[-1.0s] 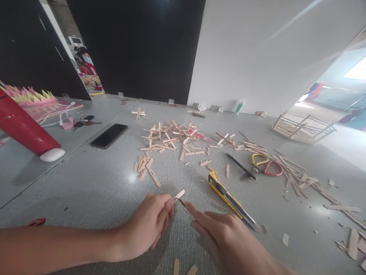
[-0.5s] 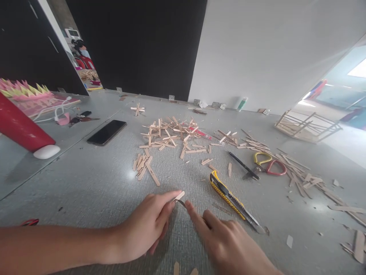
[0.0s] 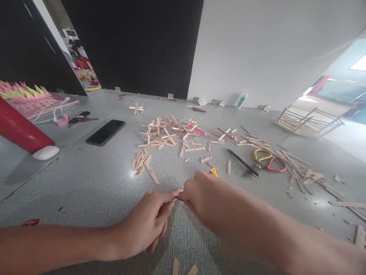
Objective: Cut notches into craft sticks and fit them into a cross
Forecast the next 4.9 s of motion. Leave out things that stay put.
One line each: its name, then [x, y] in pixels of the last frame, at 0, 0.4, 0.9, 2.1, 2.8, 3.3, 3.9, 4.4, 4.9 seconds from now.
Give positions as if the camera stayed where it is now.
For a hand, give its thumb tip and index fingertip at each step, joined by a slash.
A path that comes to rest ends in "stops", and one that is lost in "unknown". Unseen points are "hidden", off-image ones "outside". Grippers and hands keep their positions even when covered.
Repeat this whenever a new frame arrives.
wood-handled carving tool: [181, 203] [181, 204] [179, 199] [181, 200] [194, 216] [181, 198] [185, 201] [179, 199] [180, 199]
left hand: [176, 203]/[182, 211] [177, 202]/[178, 198] [177, 201]/[168, 214] [175, 204]/[165, 228] [175, 200]/[165, 225] [175, 202]/[169, 223] [172, 204]/[169, 219] [170, 204]/[168, 221] [173, 204]/[166, 221]
right hand: [208, 209]/[205, 216] [206, 238]/[182, 206] [206, 213]/[199, 216] [204, 206]/[197, 215] [199, 230]/[181, 215] [207, 230]/[180, 202] [219, 227]/[187, 200] [210, 227]/[184, 214] [191, 195]/[189, 211]

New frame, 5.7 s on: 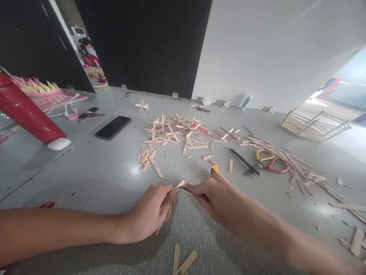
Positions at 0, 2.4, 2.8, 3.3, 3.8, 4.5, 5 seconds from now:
wooden craft stick with drawn notch mark: [179, 186] [178, 185] [195, 196] [199, 208] [188, 209] [182, 205] [179, 205]
wood-handled carving tool: hidden [179, 188] [200, 204] [200, 206] [199, 208] [198, 205] [195, 208]
left hand: [177, 195]/[169, 212] [174, 195]/[168, 212] [174, 207]/[189, 203] [182, 209]/[188, 208] [179, 203]/[182, 210] [174, 196]/[180, 201] [167, 195]/[174, 207]

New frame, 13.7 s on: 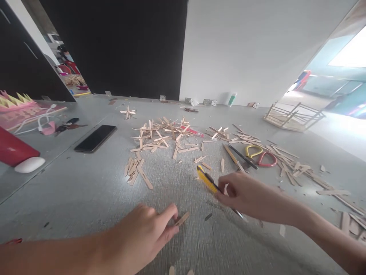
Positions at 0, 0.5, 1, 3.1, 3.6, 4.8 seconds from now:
wooden craft stick with drawn notch mark: [181, 222] [173, 235] [183, 221] [192, 216] stops
yellow and black utility knife: [218, 192] [243, 174] [254, 198] [247, 215] [248, 222] [252, 218]
left hand: [173, 226]/[172, 229] [168, 233]/[178, 234] [176, 261]/[190, 240] [194, 267]/[209, 236] [192, 259]/[208, 232] [193, 262]/[209, 232]
right hand: [216, 194]/[229, 201] [214, 178]/[227, 188] [202, 195]/[201, 199] [191, 205]/[204, 221] [189, 205]/[204, 221] [188, 203]/[204, 219]

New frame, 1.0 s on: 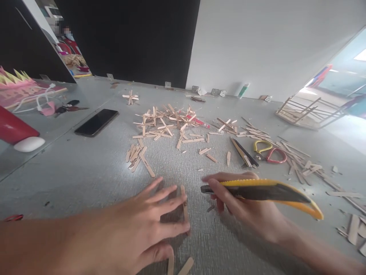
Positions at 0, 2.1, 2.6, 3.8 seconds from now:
wooden craft stick with drawn notch mark: [185, 210] [194, 206] stops
yellow and black utility knife: [262, 193] [252, 209] [253, 216] [258, 213]
left hand: [176, 248]/[191, 229] [193, 254]/[211, 227] [192, 247]/[209, 222] [193, 250]/[211, 222]
right hand: [207, 186]/[205, 190] [194, 195]/[207, 212] [192, 195]/[207, 212] [192, 193]/[207, 210]

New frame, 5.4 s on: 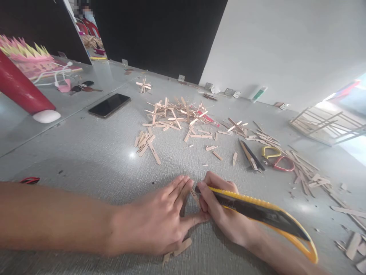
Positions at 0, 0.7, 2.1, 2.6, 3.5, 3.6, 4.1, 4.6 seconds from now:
yellow and black utility knife: [260, 214] hidden [254, 210] [253, 219] [257, 208] [255, 209] [248, 211] [250, 217]
left hand: [193, 240]/[212, 207] [194, 239]/[203, 204] [195, 242]/[208, 206] [193, 238]/[204, 204] [194, 239]/[212, 205] [194, 241]/[212, 205] [194, 241]/[205, 205] [193, 238]/[202, 206]

